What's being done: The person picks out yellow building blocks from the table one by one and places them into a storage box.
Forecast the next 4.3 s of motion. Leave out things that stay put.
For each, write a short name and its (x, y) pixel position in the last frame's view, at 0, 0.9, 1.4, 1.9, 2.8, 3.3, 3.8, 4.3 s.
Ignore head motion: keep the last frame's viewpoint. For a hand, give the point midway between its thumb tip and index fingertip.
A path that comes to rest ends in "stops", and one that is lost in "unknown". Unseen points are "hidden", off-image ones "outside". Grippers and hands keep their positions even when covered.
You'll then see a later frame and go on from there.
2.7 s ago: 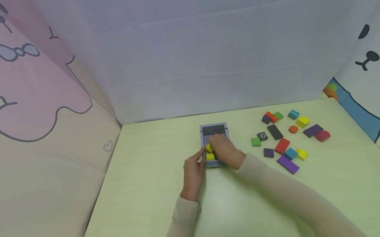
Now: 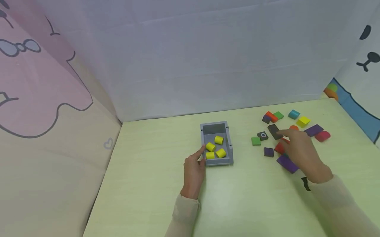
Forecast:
yellow cylinder block: hidden (302, 153) (302, 151) (299, 146) (250, 134) (237, 131) (223, 132) (213, 133)
right hand: (279, 138) (297, 155) (298, 154) (295, 148) (248, 136) (234, 133) (221, 133) (211, 134)

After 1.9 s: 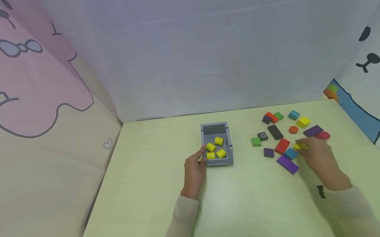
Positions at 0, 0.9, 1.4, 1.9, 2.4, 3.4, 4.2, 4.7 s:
yellow cylinder block: (299, 146) (250, 134) (237, 131) (224, 132) (213, 133) hidden hidden hidden
right hand: (295, 148) (248, 136) (234, 133) (222, 134) (211, 134) unknown

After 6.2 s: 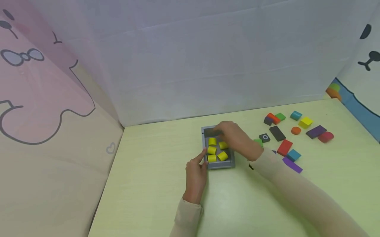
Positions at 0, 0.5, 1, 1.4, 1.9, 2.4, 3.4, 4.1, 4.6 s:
right hand: (216, 134) (224, 131) (235, 127) (247, 125) (263, 122) (276, 121) (294, 119) (302, 120) (304, 122)

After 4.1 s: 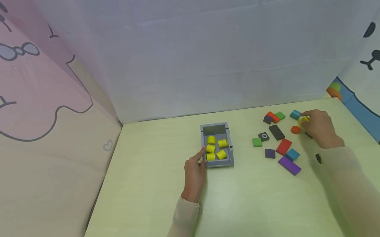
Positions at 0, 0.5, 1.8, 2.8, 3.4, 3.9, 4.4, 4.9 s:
yellow cube block: (303, 120) (303, 121) (275, 118) (241, 118) (226, 122) (218, 129) (216, 132) (215, 135)
right hand: (302, 119) (304, 121) (276, 117) (240, 119) (225, 123) (217, 129) (215, 133) (215, 135)

